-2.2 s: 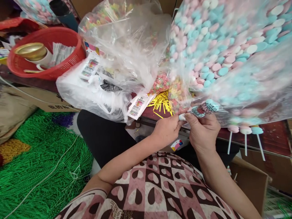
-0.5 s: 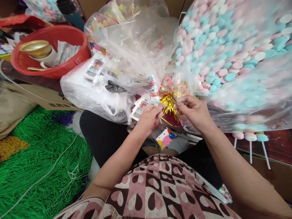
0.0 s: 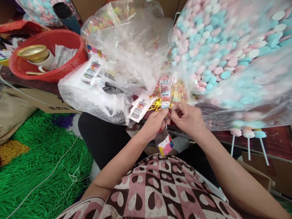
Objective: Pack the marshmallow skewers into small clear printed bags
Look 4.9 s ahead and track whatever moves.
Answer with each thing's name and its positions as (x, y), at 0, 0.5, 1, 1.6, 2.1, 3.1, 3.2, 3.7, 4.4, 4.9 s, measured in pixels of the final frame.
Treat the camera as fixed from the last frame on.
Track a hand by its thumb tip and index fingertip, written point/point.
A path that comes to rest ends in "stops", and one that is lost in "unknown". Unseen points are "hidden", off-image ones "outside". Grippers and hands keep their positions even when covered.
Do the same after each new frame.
bagged marshmallow skewer: (165, 99) (177, 105) (187, 116) (193, 120) (176, 102) (183, 103) (180, 105) (180, 106) (179, 111) (215, 167)
small clear printed bag: (163, 140) (155, 150) (149, 156) (151, 159) (170, 150) (173, 148) (168, 148) (168, 150) (168, 152) (176, 174)
gold twist tie: (170, 109) (175, 119) (180, 131) (182, 135) (175, 115) (179, 117) (178, 119) (181, 116) (182, 117) hidden
left hand: (169, 108)/(169, 119) (177, 117)/(176, 129) (183, 128)/(179, 141) (183, 132)/(182, 146) (175, 109)/(175, 122) (180, 116)/(179, 122) (178, 111)/(178, 115) (172, 101)/(183, 121) (178, 112)/(174, 129) (201, 155)/(212, 151)
right hand: (174, 111)/(172, 114) (175, 115)/(174, 116) (182, 129)/(173, 125) (185, 131)/(181, 127) (176, 116)/(178, 117) (181, 115)/(181, 120) (179, 120)/(181, 124) (187, 118)/(182, 121) (186, 121)/(180, 124) (203, 140)/(202, 143)

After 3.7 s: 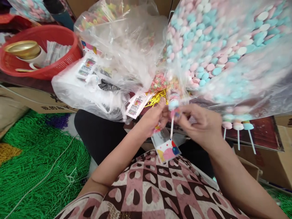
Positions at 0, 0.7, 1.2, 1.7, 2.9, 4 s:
bagged marshmallow skewer: (174, 100) (174, 106) (207, 156) (239, 203) hidden hidden
small clear printed bag: (163, 143) (163, 146) (171, 165) (173, 140) (189, 127) (198, 124)
left hand: (167, 96)/(177, 115) (173, 106)/(170, 123) (194, 145)/(204, 142) (184, 112)/(184, 108) (191, 123)/(183, 120) (195, 112)/(183, 121)
right hand: (181, 112)/(176, 115) (180, 116)/(174, 119) (196, 132)/(195, 135) (240, 183)/(249, 193) (198, 122)/(197, 128) (239, 125)/(224, 135)

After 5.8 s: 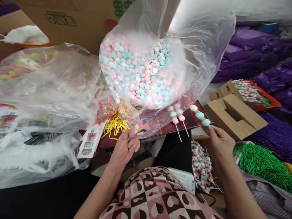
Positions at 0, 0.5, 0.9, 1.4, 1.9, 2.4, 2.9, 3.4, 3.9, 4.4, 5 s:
small clear printed bag: (137, 131) (140, 134) (141, 136) (143, 143) (135, 141) (115, 127) (108, 121) (104, 123) (105, 121) (105, 123) (95, 117)
blue and white marshmallow skewer: (201, 116) (188, 132) (180, 135) (170, 138) (161, 140) (143, 133) (137, 132) (134, 135) (133, 136) (133, 134) (127, 131)
left hand: (126, 129)/(132, 140) (127, 133)/(132, 142) (127, 134)/(132, 144) (135, 137)/(134, 148) (125, 131)/(132, 130) (118, 130)/(128, 123) (127, 127)/(134, 128) (116, 124)/(126, 127) (121, 135)/(132, 127) (117, 125)/(125, 129) (112, 131)/(123, 124)
right hand: (210, 129)/(208, 127) (198, 143)/(198, 140) unknown

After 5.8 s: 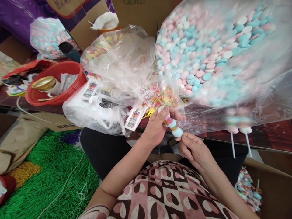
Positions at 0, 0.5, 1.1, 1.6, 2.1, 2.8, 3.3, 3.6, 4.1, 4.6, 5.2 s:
small clear printed bag: (153, 102) (151, 96) (157, 105) (149, 108) (152, 111) (157, 104) (155, 99) (153, 105) (154, 105) (153, 109) (162, 113)
blue and white marshmallow skewer: (171, 123) (168, 122) (173, 122) (168, 122) (169, 126) (171, 122) (166, 117) (166, 119) (166, 118) (168, 123) (171, 124)
left hand: (172, 105)/(175, 112) (164, 102)/(169, 101) (172, 109)/(177, 113) (156, 102)/(161, 104) (160, 106)/(164, 109) (168, 110)/(173, 113) (169, 110)/(173, 112) (167, 110)/(166, 104) (175, 114)/(173, 117) (156, 103)/(159, 104) (171, 112)/(170, 110)
right hand: (181, 134)/(177, 140) (179, 133)/(176, 138) (181, 132)/(177, 135) (179, 135)/(177, 132) (180, 136)/(177, 141) (179, 133)/(178, 138) (176, 135)/(173, 133) (178, 135)/(175, 133) (177, 135)/(172, 133) (184, 137)/(181, 135) (182, 135)/(181, 141)

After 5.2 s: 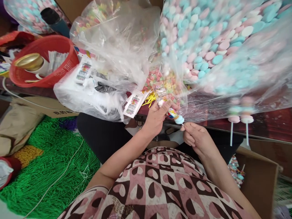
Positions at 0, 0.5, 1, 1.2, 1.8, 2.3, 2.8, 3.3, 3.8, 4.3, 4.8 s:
small clear printed bag: (162, 99) (158, 94) (159, 88) (160, 92) (170, 88) (180, 92) (181, 91) (180, 93) (180, 94) (182, 99) (184, 98)
blue and white marshmallow skewer: (172, 112) (166, 108) (168, 109) (167, 108) (169, 104) (174, 109) (175, 109) (175, 110) (175, 110) (176, 111) (178, 110)
left hand: (173, 98)/(172, 96) (172, 98)/(172, 98) (163, 89)/(167, 91) (172, 96)/(174, 99) (174, 105)/(173, 109) (178, 111)/(178, 116) (179, 110)/(179, 114) (179, 110)/(178, 115) (180, 110)/(178, 114) (179, 111)/(177, 115) (179, 112)/(179, 111)
right hand: (182, 123)/(180, 129) (177, 123)/(175, 126) (178, 125)/(175, 130) (177, 123)/(174, 128) (192, 114)/(188, 114) (182, 109)/(178, 109) (183, 111)/(179, 110) (183, 110)/(180, 108) (183, 110)/(179, 109) (183, 114)/(181, 116) (185, 112)/(184, 115)

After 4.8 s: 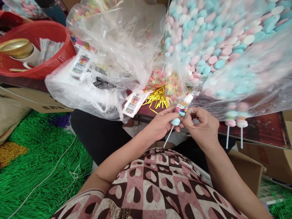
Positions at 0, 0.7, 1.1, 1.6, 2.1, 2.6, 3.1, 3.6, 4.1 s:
small clear printed bag: (188, 100) (183, 100) (183, 99) (187, 97) (187, 99) (161, 89) (159, 89) (158, 100) (161, 98)
blue and white marshmallow skewer: (181, 112) (179, 111) (180, 110) (180, 109) (181, 110) (168, 106) (169, 106) (167, 109) (169, 107)
left hand: (183, 114)/(182, 113) (181, 111)/(180, 107) (181, 112)/(180, 107) (179, 113)/(176, 106) (181, 113)/(185, 105) (169, 99)/(166, 88) (179, 106)/(178, 109) (168, 99)/(172, 105) (173, 100)/(178, 104)
right hand: (187, 114)/(186, 117) (183, 112)/(181, 110) (186, 112)/(183, 111) (185, 114)/(183, 117) (187, 116)/(186, 116) (180, 123)/(177, 117) (178, 122)/(172, 123) (176, 124)/(174, 124) (176, 121)/(173, 125)

